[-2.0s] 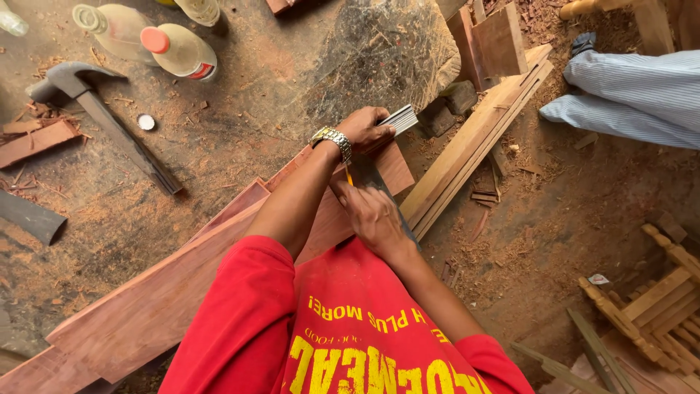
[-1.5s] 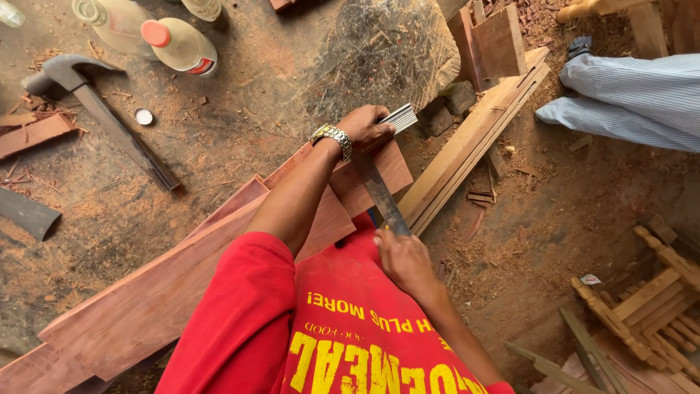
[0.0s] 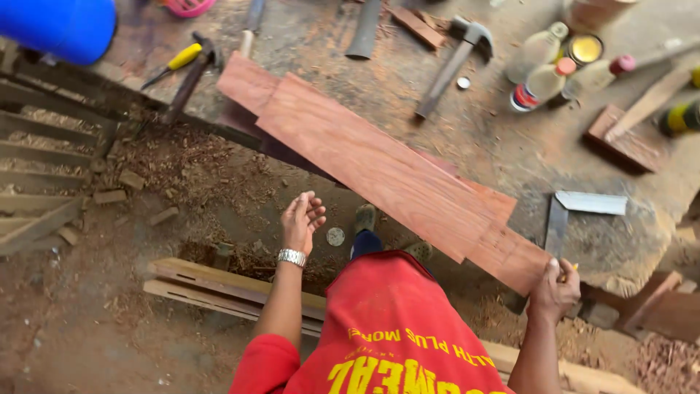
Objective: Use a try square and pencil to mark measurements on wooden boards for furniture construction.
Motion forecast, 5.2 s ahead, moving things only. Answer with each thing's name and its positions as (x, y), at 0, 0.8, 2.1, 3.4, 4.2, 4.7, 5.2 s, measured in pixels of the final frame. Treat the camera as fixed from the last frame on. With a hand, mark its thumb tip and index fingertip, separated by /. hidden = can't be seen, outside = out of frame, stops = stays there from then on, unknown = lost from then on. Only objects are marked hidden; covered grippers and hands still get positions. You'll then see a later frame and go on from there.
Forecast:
yellow pencil: (572, 268) hidden hidden (553, 223) (542, 209) hidden hidden
long reddish tenoned board: (377, 170) (386, 169) (366, 114) (368, 34) stops
dark purplish tenoned board: (301, 160) (301, 160) (301, 160) (373, 155) (365, 160) (368, 174) (360, 218)
left hand: (301, 195)/(311, 196) (236, 133)/(242, 143) (250, 67)/(246, 64) (270, 116)/(260, 115) (278, 140)/(279, 145) (278, 146)/(284, 146) (270, 194)/(273, 192)
right hand: (552, 262)/(562, 260) (557, 265)/(568, 287) (545, 222)/(544, 228) (529, 202)/(537, 214) (515, 199)/(528, 206) unknown

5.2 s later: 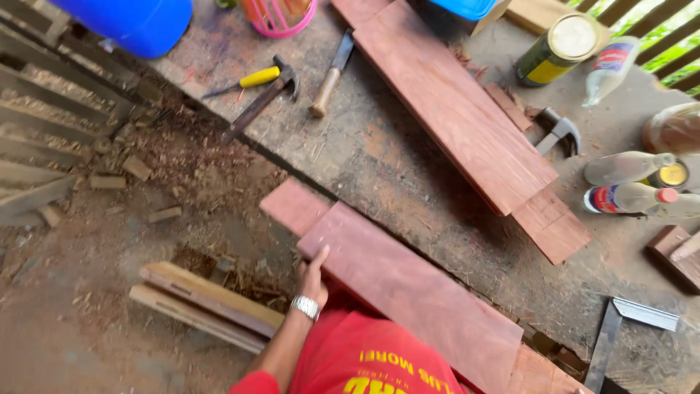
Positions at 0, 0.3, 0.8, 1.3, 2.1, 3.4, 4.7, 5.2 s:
dark purplish tenoned board: (410, 290) (395, 301) (446, 335) outside outside outside outside outside
left hand: (326, 249)/(324, 243) (307, 262)/(314, 260) (376, 268)/(379, 279) (373, 285)/(358, 291) (518, 319)/(506, 322) outside outside (691, 335)/(681, 333)
right hand: (585, 372)/(578, 367) (587, 378)/(580, 367) outside outside outside outside outside outside

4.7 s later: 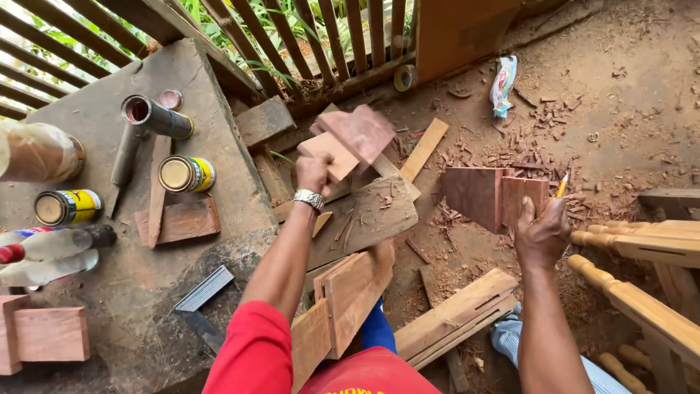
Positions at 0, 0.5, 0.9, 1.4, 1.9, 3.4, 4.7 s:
yellow pencil: (562, 185) (550, 175) (502, 97) (399, 34) (324, 174) hidden hidden
dark purplish tenoned board: (483, 197) (480, 190) (442, 149) (370, 77) (334, 147) (279, 163) (279, 163)
pale tan tenoned board: (345, 298) (345, 298) (345, 298) (341, 280) (360, 291) (342, 382) outside
pinkish-red tenoned board: (352, 137) (351, 153) (293, 175) stops
left hand: (329, 155)/(329, 158) (328, 189)/(332, 189) (333, 252)/(326, 232) (323, 318)/(311, 274) (341, 331)/(322, 291) outside outside
right hand: (530, 199)/(546, 203) (525, 190)/(539, 190) (487, 122)/(496, 128) (393, 68)/(401, 71) (333, 192)/(332, 189) (404, 336)/(390, 294) outside

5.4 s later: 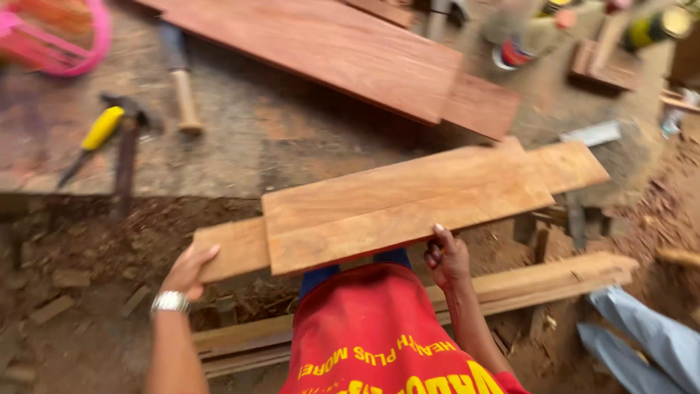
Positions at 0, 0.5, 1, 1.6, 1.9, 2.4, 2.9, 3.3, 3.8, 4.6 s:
yellow pencil: hidden (408, 234) hidden hidden hidden hidden hidden (565, 140) hidden hidden
long reddish tenoned board: (312, 49) (312, 49) (312, 49) (312, 49) (339, 43) (326, 48) (331, 38) (329, 28) (366, 91) (371, 185)
pale tan tenoned board: (405, 206) (386, 183) (388, 174) (380, 176) stops
left hand: (216, 245)/(217, 238) (210, 184)/(197, 171) (217, 182)/(191, 162) (217, 63)/(212, 57) (218, 33)/(208, 24) (215, 9)/outside outside (193, 4)/(188, 1) (191, 77)/(188, 71) (218, 198)/(220, 196)
right hand: (436, 224)/(439, 239) (406, 212)/(407, 219) (405, 197)/(403, 208) (506, 137)/(510, 142) (518, 121)/(532, 129) (508, 111)/(513, 129) (538, 106)/(540, 130) (556, 118)/(551, 130) (609, 168)/(606, 175) (561, 221)/(571, 219)

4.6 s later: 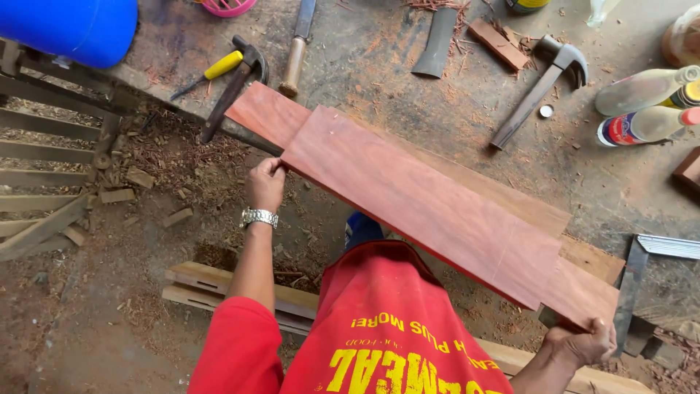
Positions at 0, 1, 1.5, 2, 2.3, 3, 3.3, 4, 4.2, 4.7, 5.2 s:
long reddish tenoned board: (421, 206) (430, 191) (435, 195) (435, 199) (430, 201) (429, 199) (428, 198) (430, 200) (429, 201) (424, 195) (423, 187)
left hand: (281, 164)/(283, 162) (299, 162)/(297, 166) (310, 153)/(303, 168) (311, 161)/(305, 167) (306, 164)/(300, 172) (305, 167)/(302, 167) (304, 167)/(302, 169) (305, 167)/(303, 171) (304, 168)/(303, 171) (301, 169)/(300, 170) (303, 158)/(299, 162)
right hand: (598, 320)/(610, 322) (567, 275)/(554, 270) (564, 279)/(548, 276) (556, 278)/(550, 291) (549, 281)/(542, 291) (551, 281)/(541, 290) (549, 281)/(541, 290) (550, 281)/(542, 290) (549, 281)/(539, 290) (545, 278)/(538, 284) (530, 286)/(536, 275)

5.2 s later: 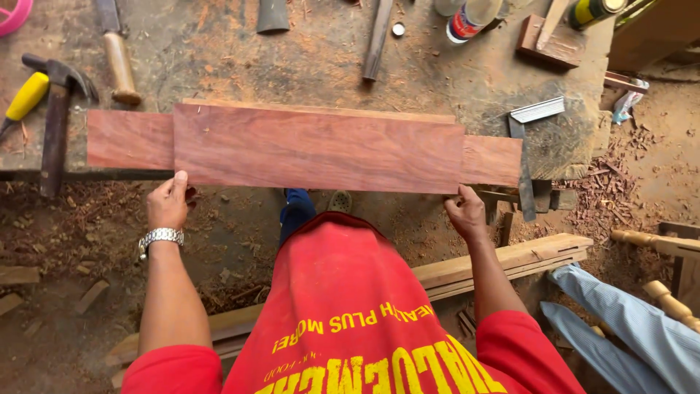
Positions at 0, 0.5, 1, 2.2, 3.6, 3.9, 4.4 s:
long reddish tenoned board: (317, 149) (315, 150) (318, 146) (345, 147) (356, 153) (347, 151) (253, 135)
left hand: (182, 171)/(184, 178) (178, 168)/(181, 178) (180, 165)/(180, 171) (197, 189)/(184, 181) (207, 189)/(204, 188) (231, 183)/(213, 170) (208, 176)/(204, 171)
right hand: (448, 197)/(449, 185) (443, 195)/(453, 194) (457, 190)/(458, 196) (442, 189)/(469, 186) (451, 190)/(465, 176) unknown

